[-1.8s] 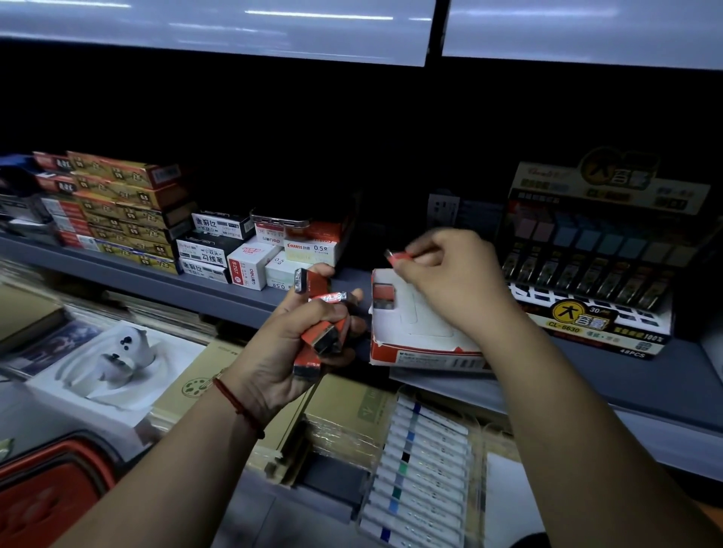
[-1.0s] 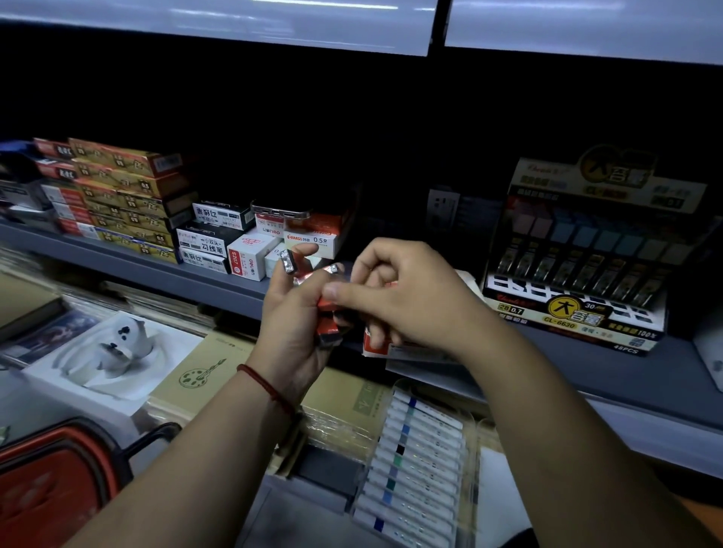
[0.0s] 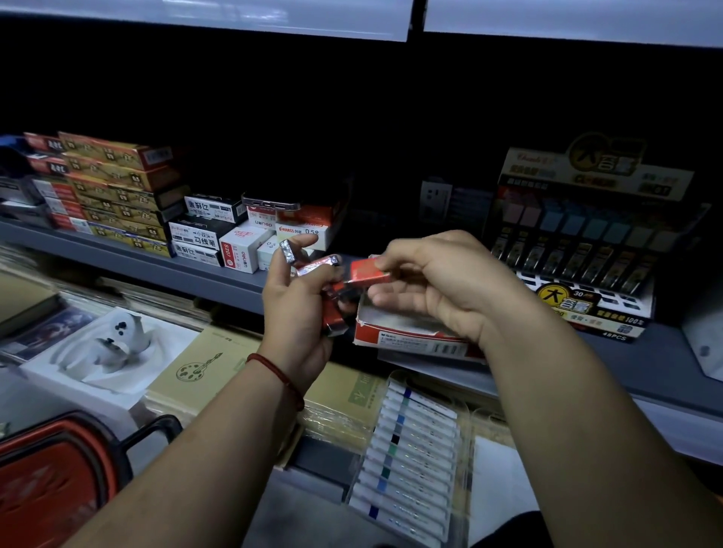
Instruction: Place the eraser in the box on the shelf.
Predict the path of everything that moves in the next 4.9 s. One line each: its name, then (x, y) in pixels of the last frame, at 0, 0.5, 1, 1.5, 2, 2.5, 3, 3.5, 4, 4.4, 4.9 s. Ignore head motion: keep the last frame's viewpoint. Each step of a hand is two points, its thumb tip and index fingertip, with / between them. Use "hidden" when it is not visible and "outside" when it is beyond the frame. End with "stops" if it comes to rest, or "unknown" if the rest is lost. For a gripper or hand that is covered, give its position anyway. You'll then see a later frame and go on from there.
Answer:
red and white cardboard display box: (411, 328) (411, 328) (411, 328) (411, 328) (411, 328) (411, 328) (411, 328) (411, 328) (411, 328) (407, 302) (404, 299)
bunch of red wrapped erasers: (320, 289) (324, 287) (317, 292) (323, 299) (328, 301) (330, 300) (334, 298) (330, 301) (326, 297) (319, 293) (309, 291)
red wrapped eraser: (364, 272) (417, 283) (416, 282) stops
red wrapped eraser: (317, 264) (321, 264) (319, 269) (320, 274) (416, 260) (430, 277) stops
red wrapped eraser: hidden hidden hidden hidden (309, 266) (312, 265) (317, 257) (410, 237) (449, 282) (431, 285) (439, 278)
red wrapped eraser: hidden hidden hidden hidden (346, 307) (346, 309) (354, 313) (346, 308) (342, 292) (334, 293) (323, 281)
left hand: (342, 273)/(322, 237) (349, 277)/(331, 236) (352, 285)/(334, 244) (354, 292)/(341, 249) (358, 290)/(337, 269) (359, 289)/(343, 269) (367, 286)/(353, 268) (354, 286)/(345, 253) (345, 270)/(335, 249) (339, 273)/(331, 242) (331, 262)/(323, 248)
right hand: (382, 270)/(382, 270) (427, 288)/(432, 293) (346, 273)/(325, 263) (337, 276)/(332, 261) (437, 247)/(426, 240) (437, 271)/(424, 258) (388, 247)/(378, 246) (416, 218)/(418, 217) (448, 264)/(447, 269) (449, 279)/(441, 278) (456, 264)/(445, 275)

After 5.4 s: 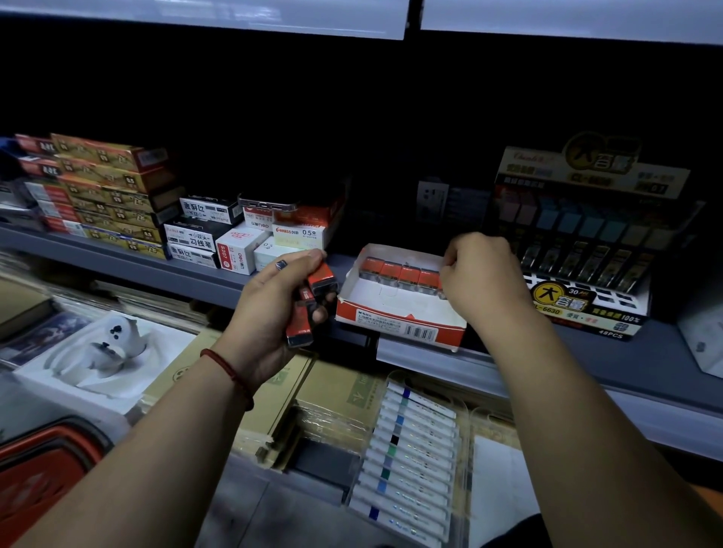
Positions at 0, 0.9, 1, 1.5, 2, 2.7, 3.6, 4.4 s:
red and white cardboard display box: (403, 298) (386, 306) stops
bunch of red wrapped erasers: (307, 301) (306, 310) (303, 310) (294, 303) (292, 310) (286, 316) (298, 315) (304, 309)
red wrapped eraser: (321, 278) (362, 261) (373, 281) (357, 290) (359, 288) stops
red wrapped eraser: hidden hidden hidden (309, 272) (328, 282) (383, 288) stops
red wrapped eraser: hidden hidden hidden hidden hidden hidden (303, 303) (309, 283)
left hand: (323, 256)/(323, 258) (331, 264)/(328, 257) (326, 263)/(323, 257) (323, 277)/(315, 255) (327, 279)/(311, 262) (285, 228)/(284, 282) (316, 259)/(326, 266) (277, 236)/(310, 249)
right hand: (462, 268)/(450, 270) (386, 256)/(380, 270) (387, 270)/(386, 285) (362, 302)/(363, 292) (343, 263)/(343, 255) (399, 274)/(402, 277) (384, 242)/(378, 238) (315, 290)/(324, 282)

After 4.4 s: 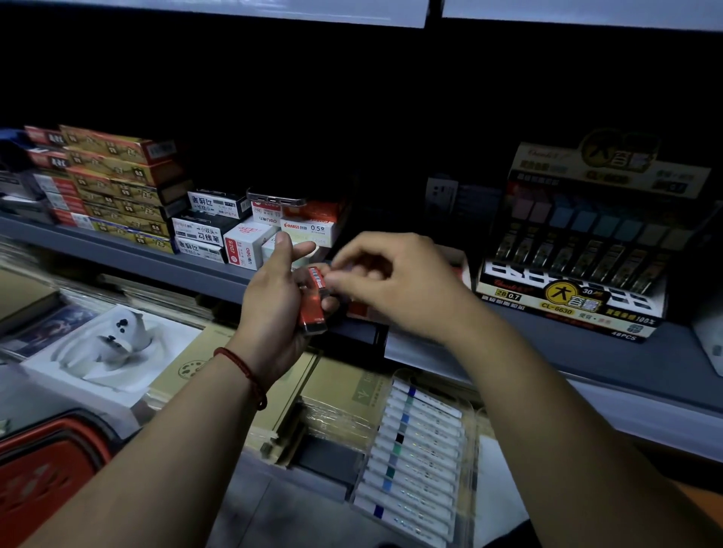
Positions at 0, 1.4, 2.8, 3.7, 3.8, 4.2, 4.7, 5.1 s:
red and white cardboard display box: (407, 294) (407, 294) (407, 294) (424, 295) (423, 295) (412, 296) (402, 295) (405, 298)
red wrapped eraser: (319, 279) (434, 289) stops
red wrapped eraser: (312, 314) (327, 282) (354, 268) (369, 296) stops
left hand: (287, 231)/(319, 245) (329, 286)/(317, 232) (348, 270)/(345, 249) (384, 305)/(373, 291) (389, 325)/(375, 293) (388, 328)/(375, 295) (376, 332)/(370, 281) (377, 331)/(360, 267)
right hand: (325, 286)/(334, 278) (433, 275)/(421, 269) (461, 271)/(454, 270) (413, 295)/(410, 292) (403, 302)/(405, 288) (377, 288)/(372, 275) (374, 299)/(359, 277) (376, 297)/(369, 284)

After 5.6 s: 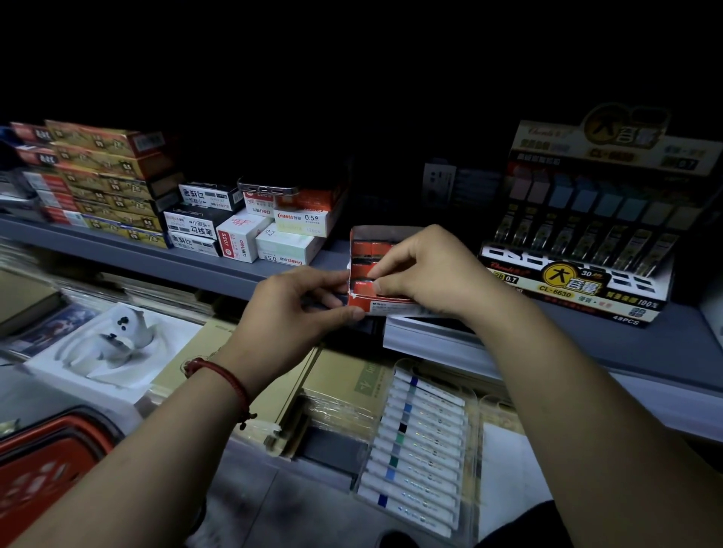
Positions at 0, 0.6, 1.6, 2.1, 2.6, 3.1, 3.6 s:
red and white cardboard display box: (393, 277) (392, 277) (390, 276) (409, 276) (405, 273) (402, 273) (380, 276)
left hand: (359, 315)/(351, 272) (364, 316)/(353, 273) (367, 314)/(351, 270) (369, 312)/(371, 286) (373, 310)/(378, 286) (372, 308)/(375, 281) (308, 342)/(295, 270)
right hand: (368, 287)/(367, 279) (362, 279)/(367, 282) (373, 295)/(369, 281) (466, 263)/(455, 259) (446, 282)/(459, 275) (430, 280)/(453, 273) (372, 291)/(376, 253)

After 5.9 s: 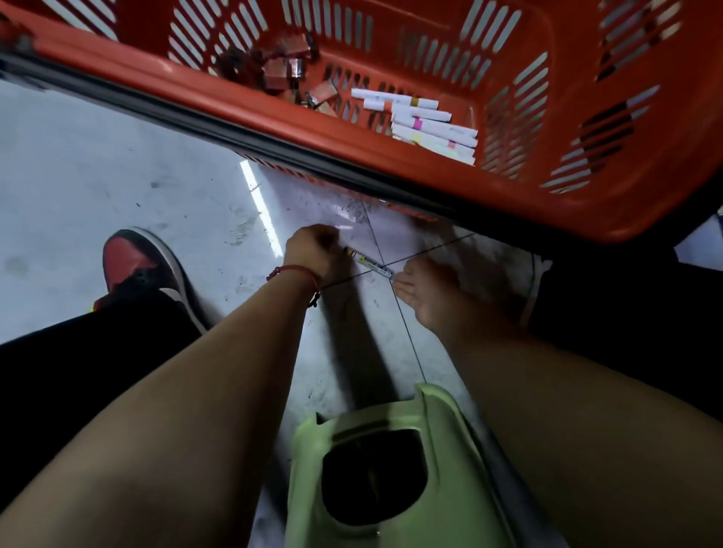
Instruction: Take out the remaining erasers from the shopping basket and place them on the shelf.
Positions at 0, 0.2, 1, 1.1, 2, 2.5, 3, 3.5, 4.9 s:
slim pencil lead case with blue cap: (369, 263) (361, 263) (328, 102) (364, 39) (401, 215) (381, 234) (381, 234) hidden hidden
red plastic shopping basket: (384, 102) (384, 102) (384, 102) (384, 102) (315, 182) (275, 201) stops
handful of red wrapped erasers: (288, 77) (288, 77) (288, 77) (288, 77) (288, 77) (288, 77) (288, 77) (236, 233) (252, 220)
left hand: (344, 249)/(339, 239) (325, 264)/(330, 260) (147, 56)/(162, 28) outside (282, 431)/(312, 342) (265, 254)/(267, 212) (225, 256)/(198, 188) (262, 277)/(244, 168) (265, 254)/(266, 186)
right hand: (403, 273)/(400, 271) (397, 273)/(397, 273) (453, 159)/(439, 154) (515, 47)/(505, 56) (495, 264)/(484, 272) (425, 231)/(424, 230) (402, 234)/(404, 219) (282, 249)/(287, 226) (290, 229)/(279, 201)

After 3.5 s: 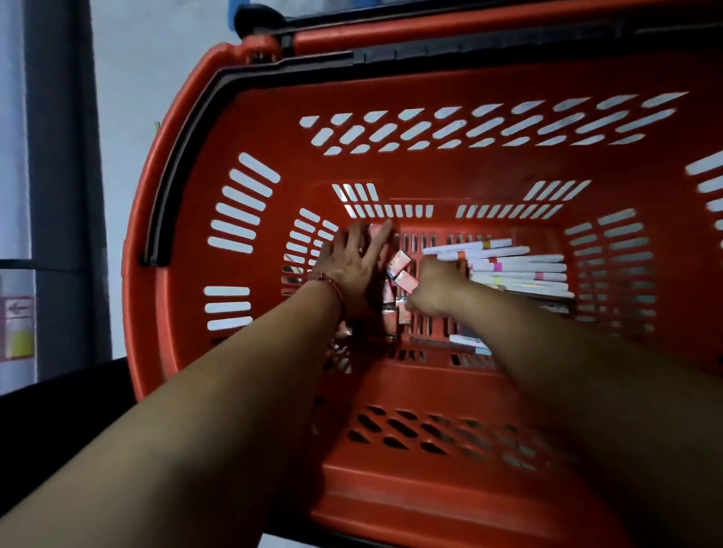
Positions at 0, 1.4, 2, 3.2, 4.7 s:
handful of red wrapped erasers: (384, 288) (397, 277) (402, 279) (381, 302) (391, 284)
left hand: (380, 320)/(388, 222) (385, 299)/(399, 238) (399, 283)/(399, 245) (372, 281)/(372, 247) (392, 321)/(387, 233)
right hand: (408, 302)/(414, 279) (419, 285)/(412, 256) (426, 272)/(414, 264) (417, 318)/(406, 310) (405, 277)/(390, 232)

